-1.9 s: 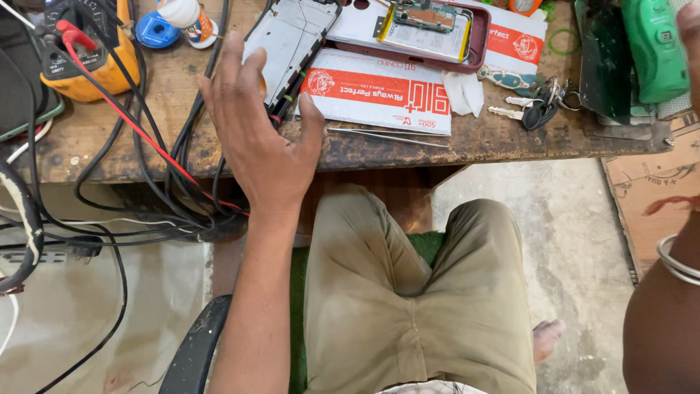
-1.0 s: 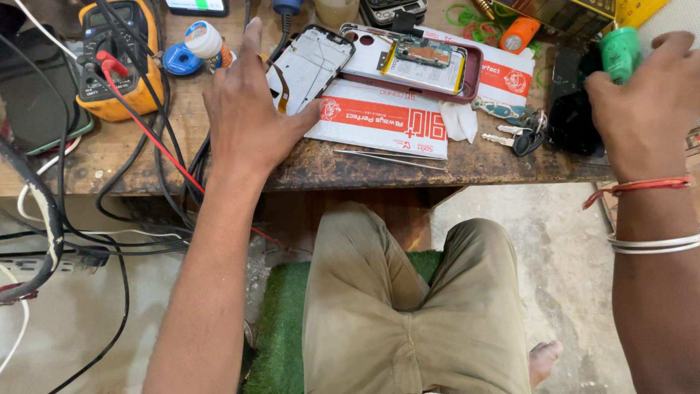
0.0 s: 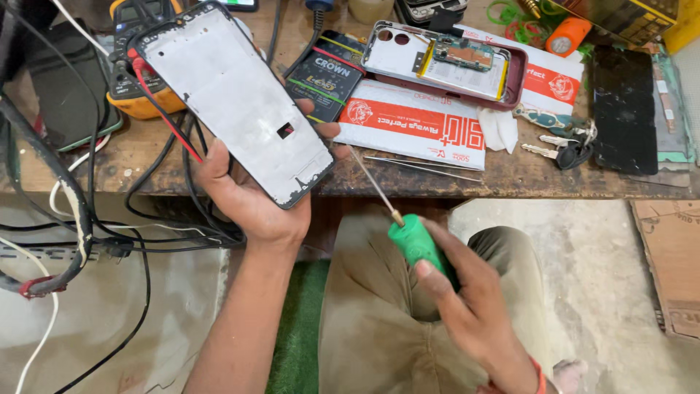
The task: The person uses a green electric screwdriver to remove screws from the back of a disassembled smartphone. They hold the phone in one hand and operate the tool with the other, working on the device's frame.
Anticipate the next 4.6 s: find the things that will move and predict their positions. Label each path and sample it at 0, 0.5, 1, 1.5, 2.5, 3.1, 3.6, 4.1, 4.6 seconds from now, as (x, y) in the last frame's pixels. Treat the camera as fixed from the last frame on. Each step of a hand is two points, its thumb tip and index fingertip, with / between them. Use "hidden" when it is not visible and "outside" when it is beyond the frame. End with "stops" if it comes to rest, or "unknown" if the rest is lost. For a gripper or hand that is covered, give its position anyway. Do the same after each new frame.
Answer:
silver phone frame with black rim: (234, 105) (233, 104) (239, 108) (241, 110) (277, 127) (222, 124) (235, 131) (239, 171) (280, 192)
green electric screwdriver: (419, 248) (416, 259) (412, 263) (415, 259) (420, 270) (437, 283) (444, 279) (479, 279) (460, 287)
left hand: (209, 140)/(274, 92) (211, 148)/(279, 104) (217, 154)/(287, 108) (221, 150)/(288, 109) (212, 155)/(254, 107) (153, 154)/(279, 132) (154, 151)/(285, 130) (140, 197)/(299, 171) (175, 224)/(261, 175)
right hand: (424, 260)/(426, 219) (415, 274)/(422, 239) (412, 278)/(414, 242) (414, 272)/(419, 236) (425, 272)/(409, 241) (436, 300)/(442, 256) (449, 301)/(454, 255) (431, 300)/(445, 261) (429, 325)/(425, 228)

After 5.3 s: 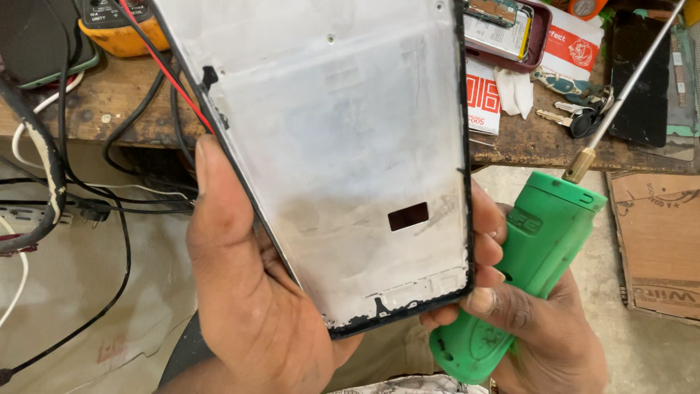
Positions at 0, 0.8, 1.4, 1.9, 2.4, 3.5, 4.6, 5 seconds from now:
silver phone frame with black rim: (334, 131) (339, 136) (351, 138) (356, 142) (364, 131) (339, 75) stops
green electric screwdriver: (523, 263) (529, 267) (529, 268) (526, 268) (541, 264) (451, 263) (447, 255) (444, 248)
left hand: (198, 164)/(304, 99) (194, 159)/(296, 98) (210, 164)/(317, 102) (213, 152)/(356, 106) (238, 143)/(356, 119) (287, 65)/(378, 66) (285, 72)/(375, 70) (289, 72)/(372, 70)
right hand: (476, 290)/(469, 208) (483, 289)/(474, 210) (484, 291)/(471, 201) (483, 304)/(474, 210) (471, 276)/(494, 229) (450, 279)/(459, 242) (447, 272)/(457, 236) (444, 262)/(454, 227)

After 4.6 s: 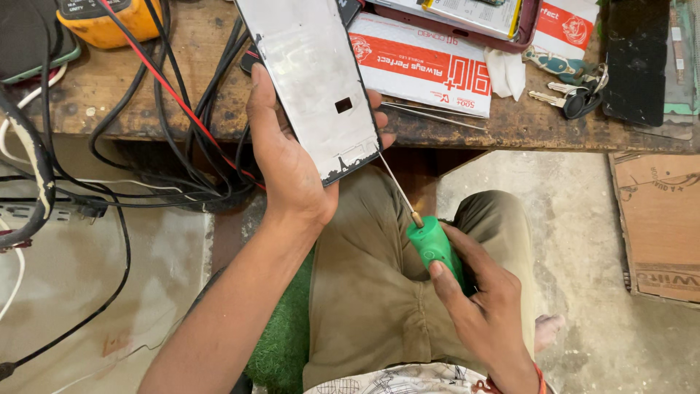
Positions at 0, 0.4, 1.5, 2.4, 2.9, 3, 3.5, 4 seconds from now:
green electric screwdriver: (435, 250) (432, 242) (426, 233) (422, 227) (420, 220) (420, 220) (420, 218) (417, 211)
right hand: (436, 266)/(445, 229) (432, 256)/(442, 220) (427, 247)/(438, 214) (425, 240)/(434, 208) (424, 234)/(430, 202) (423, 233)/(429, 201) (422, 230)/(431, 197) (419, 224)/(427, 191)

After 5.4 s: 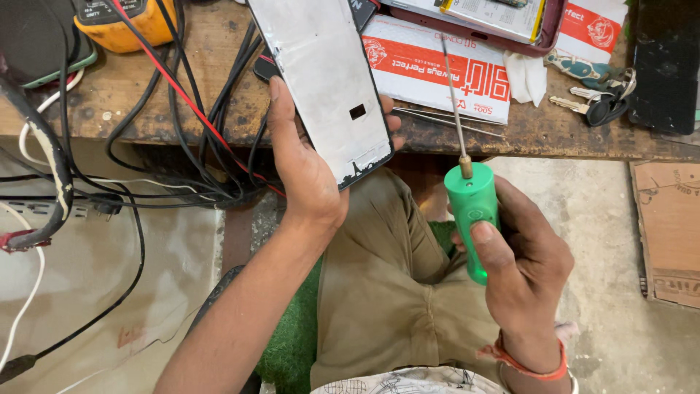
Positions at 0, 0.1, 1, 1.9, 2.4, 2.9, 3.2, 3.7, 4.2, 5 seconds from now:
silver phone frame with black rim: (322, 82) (315, 82) (326, 80) (343, 83) (358, 94) (357, 96) (356, 96) (380, 125) (335, 154) (337, 162)
green electric screwdriver: (475, 210) (459, 220) (443, 243) (448, 255) (455, 259) (463, 244) (461, 253) (538, 283) (577, 311) (553, 305)
left hand: (265, 87)/(357, 73) (264, 84)/(356, 69) (271, 78)/(365, 67) (285, 57)/(383, 77) (306, 57)/(384, 72) (309, 54)/(385, 69) (306, 55)/(385, 72) (282, 106)/(427, 117) (231, 161)/(414, 130) (234, 157)/(409, 165)
right hand: (469, 221)/(474, 177) (464, 237)/(471, 195) (446, 257)/(452, 222) (451, 269)/(455, 227) (456, 275)/(463, 234) (459, 261)/(469, 219) (462, 269)/(470, 227) (478, 275)/(517, 252) (476, 253)/(553, 265) (464, 246)/(528, 258)

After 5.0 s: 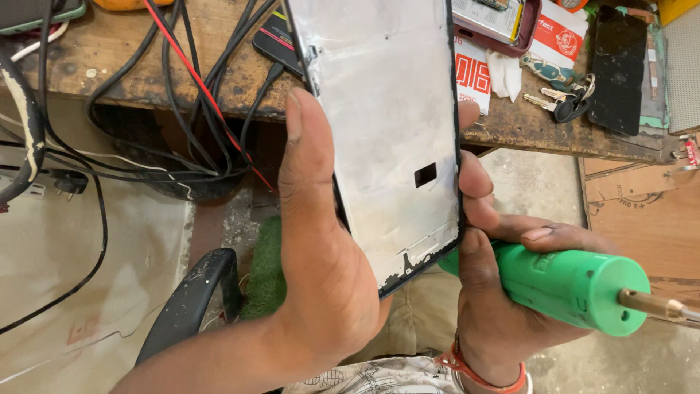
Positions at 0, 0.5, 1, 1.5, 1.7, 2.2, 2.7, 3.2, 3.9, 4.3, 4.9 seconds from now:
silver phone frame with black rim: (383, 120) (400, 107) (400, 99) (368, 77) (366, 78) (356, 77) (373, 85) (359, 86) (367, 113) (365, 117) (358, 116)
green electric screwdriver: (558, 285) (536, 286) (526, 245) (435, 268) (435, 261) (430, 258) (430, 244) (423, 243) (422, 230) (421, 222) (422, 215)
left hand: (277, 104)/(451, 131) (313, 101)/(456, 120) (326, 75)/(446, 109) (326, 44)/(403, 75) (325, 49)/(399, 76) (312, 55)/(392, 74) (325, 64)/(399, 76) (312, 32)/(399, 70) (312, 31)/(402, 69) (310, 29)/(401, 74) (302, 22)/(396, 62)
right hand: (472, 229)/(536, 240) (468, 219)/(522, 229) (471, 219)/(507, 213) (434, 276)/(435, 239) (432, 271)/(438, 237) (430, 268)/(434, 234) (431, 251)/(433, 217) (426, 252)/(429, 218) (422, 240)/(426, 206) (422, 232)/(426, 198) (424, 224)/(427, 191)

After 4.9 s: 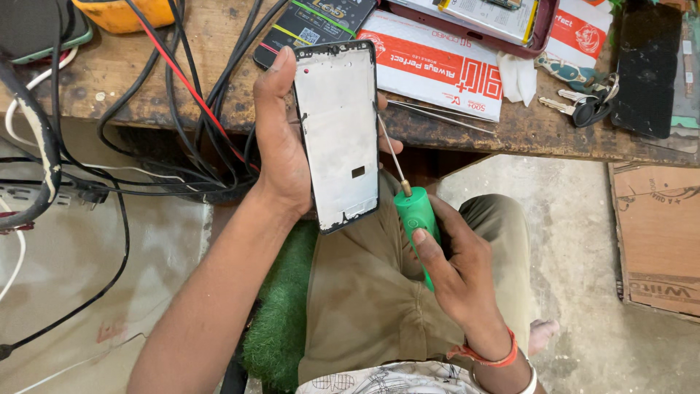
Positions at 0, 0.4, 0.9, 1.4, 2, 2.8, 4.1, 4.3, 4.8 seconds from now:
silver phone frame with black rim: (338, 134) (339, 134) (339, 133) (339, 131) (354, 139) (353, 144) (270, 154) (282, 160) (295, 226)
green electric screwdriver: (418, 223) (419, 223) (417, 219) (415, 221) (411, 222) (411, 215) (444, 206) (445, 216) (445, 247)
left hand: (273, 49)/(373, 77) (278, 45)/(374, 71) (273, 53)/(372, 72) (274, 58)/(369, 73) (317, 84)/(376, 90) (312, 85)/(380, 94) (227, 32)/(359, 70) (270, 34)/(374, 98) (268, 126)/(369, 151)
right hand: (419, 233)/(422, 198) (420, 231)/(424, 198) (418, 227)/(423, 196) (416, 229)/(420, 196) (410, 229)/(414, 200) (412, 223)/(417, 192) (443, 220)/(452, 184) (441, 231)/(457, 188) (436, 267)/(450, 221)

